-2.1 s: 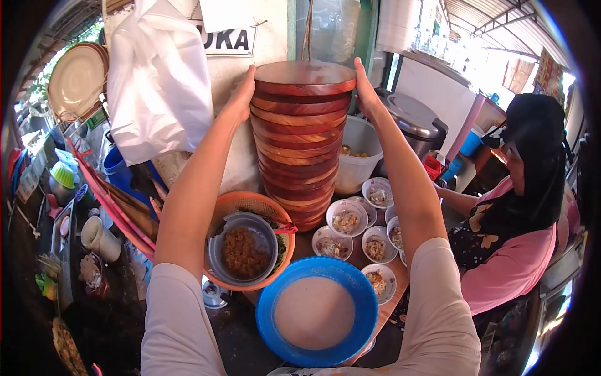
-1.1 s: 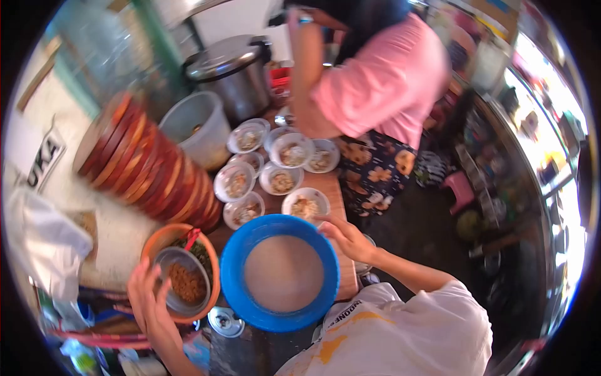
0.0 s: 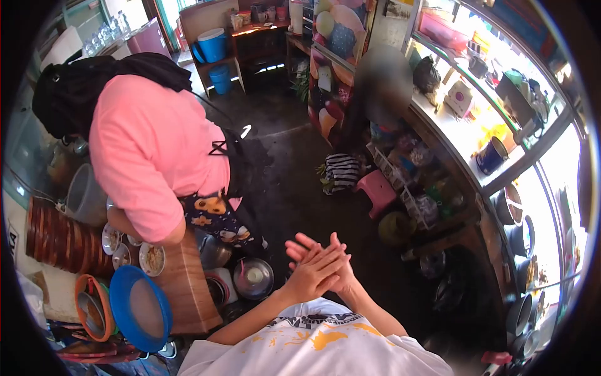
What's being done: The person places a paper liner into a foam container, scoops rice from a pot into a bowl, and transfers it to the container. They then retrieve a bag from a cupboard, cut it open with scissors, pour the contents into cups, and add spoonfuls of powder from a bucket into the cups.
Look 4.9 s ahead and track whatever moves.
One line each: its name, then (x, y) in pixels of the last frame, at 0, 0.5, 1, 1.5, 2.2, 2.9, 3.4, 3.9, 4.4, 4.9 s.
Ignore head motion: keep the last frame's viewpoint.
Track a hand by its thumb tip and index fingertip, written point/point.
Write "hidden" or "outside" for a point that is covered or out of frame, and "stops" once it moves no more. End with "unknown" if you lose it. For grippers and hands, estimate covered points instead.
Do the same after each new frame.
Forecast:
yellow sachet: hidden hidden hidden hidden (268, 24) (268, 24) (265, 17) (274, 48) hidden hidden
dark crumpled cloth: hidden hidden (176, 82) (167, 114) (168, 131) stops
left hand: (336, 275)/(347, 258) (298, 135)/(301, 125) (247, 90)/(243, 85) (177, 124)/(173, 126) (188, 113)/(186, 116) (253, 25)/(250, 26) (260, 22)/(260, 22) (255, 27)/(256, 26) (252, 29)/(250, 28) (252, 30)/(250, 29)
right hand: (339, 232)/(299, 234) (378, 133)/(365, 129) (261, 80)/(257, 84) (172, 126)/(174, 119) (233, 66)/(233, 69) (269, 23)/(274, 22) (266, 17)/(267, 18) (274, 47)/(274, 49) (301, 56)/(303, 57) (283, 70)/(282, 72)

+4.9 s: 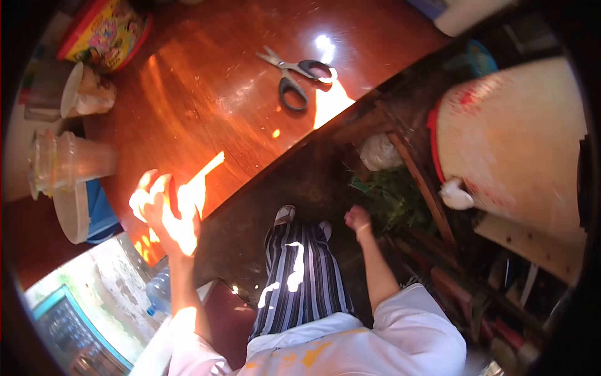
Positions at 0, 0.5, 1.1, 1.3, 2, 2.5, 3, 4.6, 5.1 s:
left hand: (191, 191)/(168, 178) (206, 237)/(200, 226) (307, 338)/(309, 328) (326, 365)/(325, 355) outside/(358, 375) outside outside outside unknown
right hand: (351, 209)/(348, 208) (310, 303)/(326, 294) (291, 370)/(290, 362) (275, 363)/(276, 357) outside unknown

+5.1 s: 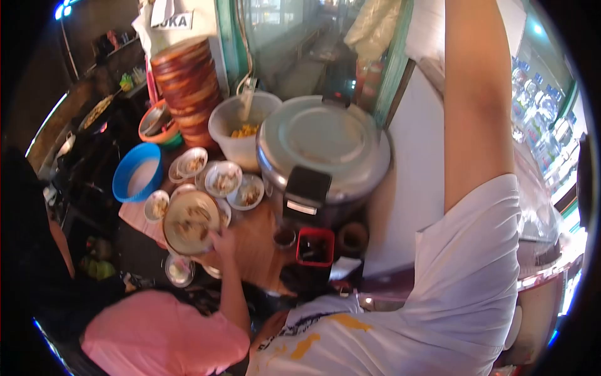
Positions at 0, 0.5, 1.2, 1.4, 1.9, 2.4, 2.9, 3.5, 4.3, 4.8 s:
white foam clamshell container: hidden hidden (177, 340) (193, 348) (218, 332) (224, 319) (217, 314) (218, 315) (221, 309) (220, 315)
brown paper liner: hidden hidden hidden hidden hidden (292, 285) (256, 328) (263, 328) (266, 328) (255, 320)

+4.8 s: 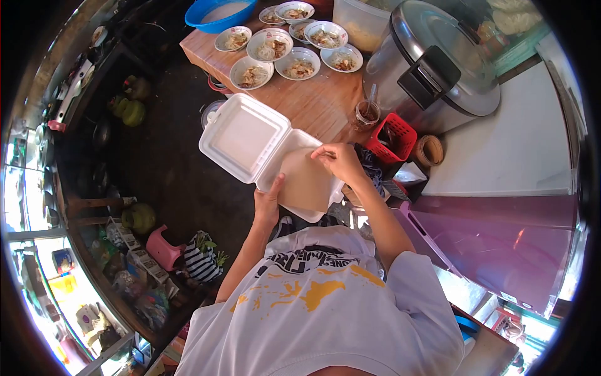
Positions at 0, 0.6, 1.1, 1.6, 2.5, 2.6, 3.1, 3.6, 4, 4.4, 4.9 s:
white foam clamshell container: (270, 157) (272, 160) (272, 160) (269, 159) (279, 135) (281, 132) (292, 115) stops
brown paper liner: (304, 180) (309, 185) (303, 188) (299, 180) (311, 136) (311, 129) (317, 109) (314, 103) stops
left hand: (282, 176)/(277, 168) (289, 186)/(283, 175) (285, 191)/(276, 177) (280, 185)/(275, 176) (292, 151)/(288, 148) (285, 147)/(286, 147) (287, 137)/(294, 138) (293, 129)/(306, 133) (214, 175)/(225, 177) (175, 161)/(181, 161) (203, 125)/(201, 116)
right hand: (323, 160)/(316, 157) (321, 164)/(315, 158) (319, 170)/(316, 169) (321, 162)/(314, 161) (332, 142)/(331, 129) (334, 127)/(331, 118) (319, 111)/(320, 101) (321, 104)/(317, 90) (290, 100)/(292, 88) (185, 136)/(182, 133) (220, 114)/(220, 112)

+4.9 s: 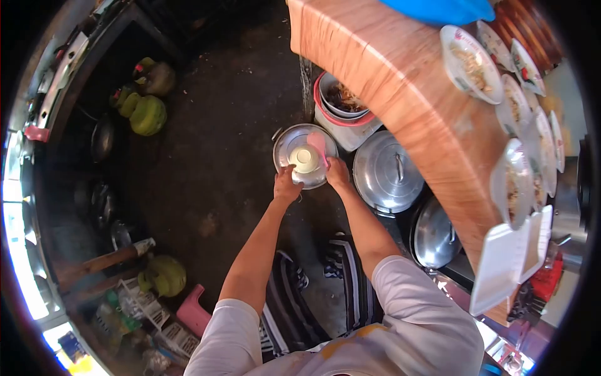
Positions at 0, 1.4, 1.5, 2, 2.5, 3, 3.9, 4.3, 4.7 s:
small pale yellow bowl: (303, 158) (228, 157) (233, 156) (243, 162) (279, 167) (283, 169) (294, 160) (289, 159) (286, 162)
pink rice paddle: (318, 146) (377, 156) (398, 156) (388, 151) (325, 163) (313, 175) (308, 153) (295, 148) (301, 146)
metal pot lid: (305, 156) (365, 186) (377, 178) (378, 173) stops
left hand: (301, 185)/(295, 165) (219, 167)/(228, 159) (223, 165)/(233, 157) (231, 170)/(244, 162) (260, 175)/(272, 168) (264, 175)/(275, 169) (274, 165)/(284, 160) (267, 165)/(284, 157) (264, 167)/(279, 159)
right hand: (329, 165)/(328, 159) (373, 181)/(379, 172) (391, 177)/(398, 170) (387, 169)/(390, 161) (326, 168)/(330, 167) (317, 179)/(319, 175) (313, 158)/(312, 152) (305, 165)/(301, 159) (308, 158)/(308, 156)

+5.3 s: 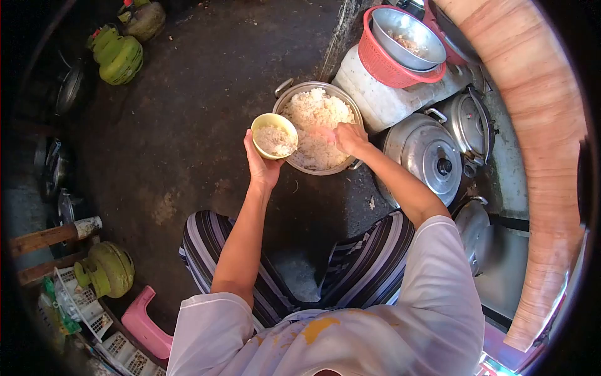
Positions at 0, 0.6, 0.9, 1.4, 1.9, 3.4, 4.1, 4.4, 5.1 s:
small pale yellow bowl: (274, 136) (269, 136) (283, 132) (305, 131) (309, 136) (288, 129) (296, 132) (295, 129) (271, 125)
pink rice paddle: (324, 134) (317, 152) (330, 126) (316, 123) (318, 127) (312, 112) (312, 117) (297, 135) (354, 122)
left hand: (247, 131)/(269, 124) (247, 130)/(260, 125) (262, 127)/(271, 121) (279, 123)/(304, 117) (280, 122)/(303, 116) (259, 125)/(283, 115) (267, 122)/(289, 113) (263, 124)/(285, 115) (244, 123)/(265, 110)
right hand: (341, 138)/(338, 136) (336, 153)/(329, 152) (354, 130)/(345, 129) (342, 146)/(334, 125) (336, 138)/(340, 139) (339, 127)/(329, 116) (329, 131)/(326, 128) (315, 150)/(316, 148) (380, 142)/(380, 131)

